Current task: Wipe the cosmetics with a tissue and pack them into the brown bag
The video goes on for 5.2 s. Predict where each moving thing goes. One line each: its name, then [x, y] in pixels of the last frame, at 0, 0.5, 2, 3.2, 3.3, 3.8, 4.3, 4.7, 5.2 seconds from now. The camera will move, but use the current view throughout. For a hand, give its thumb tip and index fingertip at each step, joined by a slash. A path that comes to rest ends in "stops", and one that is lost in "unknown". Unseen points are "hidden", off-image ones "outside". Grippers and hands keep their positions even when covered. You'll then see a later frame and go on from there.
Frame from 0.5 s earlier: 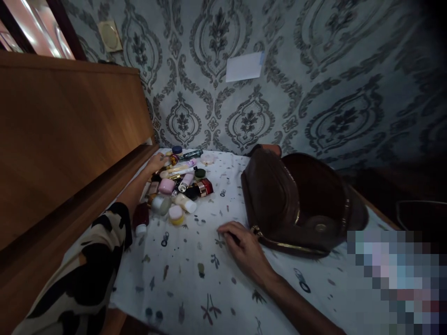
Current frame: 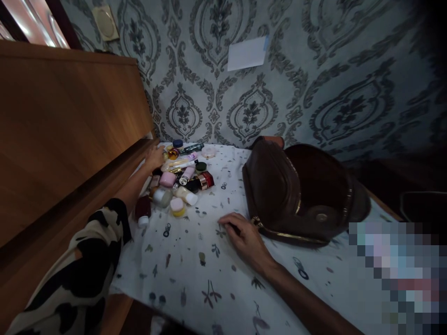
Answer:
white tissue: hidden hidden hidden hidden hidden hidden [168, 180] [160, 164] [92, 217]
pink container: [168, 179] [168, 179] [168, 179] [166, 178] [165, 180] [176, 165] stops

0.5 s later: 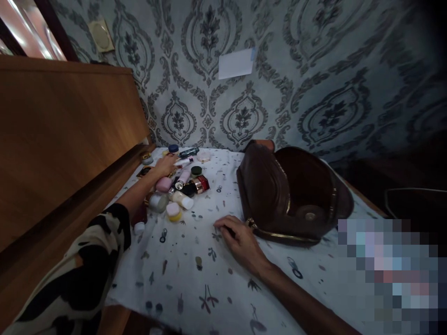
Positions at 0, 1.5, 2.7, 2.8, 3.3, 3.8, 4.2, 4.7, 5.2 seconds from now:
white tissue: hidden hidden hidden hidden hidden [165, 184] [157, 169] [88, 224] hidden
pink container: [164, 183] [164, 183] [162, 183] [162, 185] [172, 170] stops
dark red bottle with white cap: [140, 218] [140, 218] [140, 218] [140, 218] [140, 218] [140, 218] [140, 218] [140, 218] [140, 205]
left hand: [179, 167]/[179, 161] [176, 162]/[175, 160] [164, 187]/[165, 180] [163, 189]/[161, 184] [174, 169]/[175, 163] [162, 185]/[160, 183] [151, 157]/[150, 158] [122, 193]/[119, 193] [147, 212]/[141, 194]

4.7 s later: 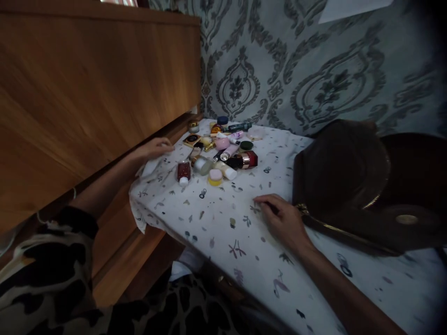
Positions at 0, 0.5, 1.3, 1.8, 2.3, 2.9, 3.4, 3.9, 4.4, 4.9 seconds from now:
red jar with gold lid: [249, 160] [249, 160] [249, 160] [255, 162] [262, 164] [256, 184] [261, 193] [259, 194] [262, 195] [254, 199]
white tissue: [150, 167] hidden hidden [180, 163] [192, 165] [192, 164] [209, 169] [229, 174] [255, 181] [257, 186]
dark red bottle with white cap: [184, 171] [186, 164] [181, 157] [178, 152] stops
left hand: [176, 148]/[173, 149] [191, 172]/[188, 155] [197, 155]/[196, 147] [213, 173]/[216, 168] [224, 175]/[236, 172] [223, 177]/[230, 168] [231, 151]/[239, 149] unknown

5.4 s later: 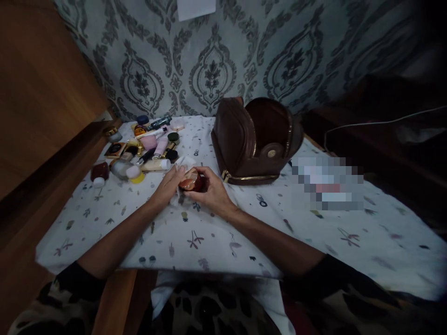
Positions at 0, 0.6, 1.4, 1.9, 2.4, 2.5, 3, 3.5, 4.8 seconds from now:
white tissue: [184, 167] [195, 178] [186, 168] [179, 181] [193, 183] [188, 181] [172, 187] [190, 185] [183, 189]
left hand: [184, 165]/[191, 167] [188, 174]/[194, 169] [182, 167]/[186, 168] [182, 170]/[181, 164] [194, 184]/[203, 170] [189, 179]/[194, 163] [182, 170]/[185, 173] [196, 187]/[191, 170] [191, 181]/[190, 175]
right hand: [184, 193]/[191, 171] [187, 187]/[193, 172] [184, 198]/[192, 160] [189, 182]/[198, 168] [187, 193]/[190, 169] [184, 197]/[190, 163] [180, 198]/[190, 166] [186, 190]/[189, 171] [189, 194]/[195, 177]

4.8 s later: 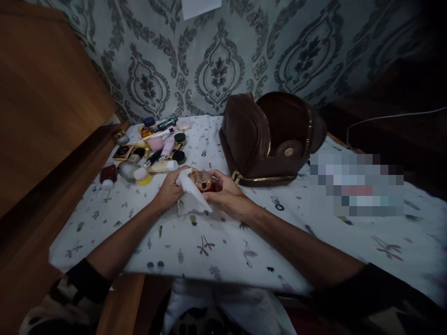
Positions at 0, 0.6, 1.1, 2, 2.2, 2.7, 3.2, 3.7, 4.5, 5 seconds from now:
red jar with gold lid: [207, 182] [196, 191] [200, 197] [199, 184] [206, 181] [207, 182] [210, 173] [206, 181] [210, 181] [215, 174]
white tissue: [191, 192] [181, 194] [192, 190] [186, 187] [190, 186] [194, 184] [200, 183] [187, 185] [191, 186] [202, 190]
left hand: [199, 183]/[198, 176] [194, 179]/[192, 172] [205, 193]/[205, 193] [187, 167]/[193, 174] [191, 171]/[192, 163] [197, 180]/[199, 175] [198, 184]/[203, 178] [191, 174]/[192, 170] [194, 177]/[195, 173] [201, 186]/[206, 181]
right hand: [198, 197]/[203, 179] [197, 200]/[198, 172] [190, 212]/[197, 166] [197, 187]/[202, 167] [202, 183]/[204, 171] [208, 174]/[208, 172] [213, 165]/[209, 166] [208, 172]/[205, 172] [210, 169]/[210, 172] [220, 161]/[214, 165]

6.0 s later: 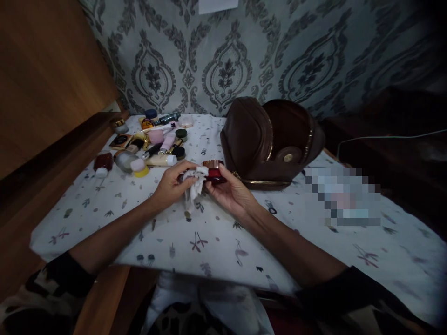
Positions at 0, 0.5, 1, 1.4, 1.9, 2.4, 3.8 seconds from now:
white tissue: [195, 181] [200, 189] [197, 181] [198, 186] [200, 188] [193, 184] [191, 183]
left hand: [198, 176]/[199, 171] [201, 183]/[207, 178] [198, 177]/[199, 174] [200, 181]/[202, 176] [203, 184]/[205, 179] [198, 176]/[194, 173] [197, 176]/[191, 172]

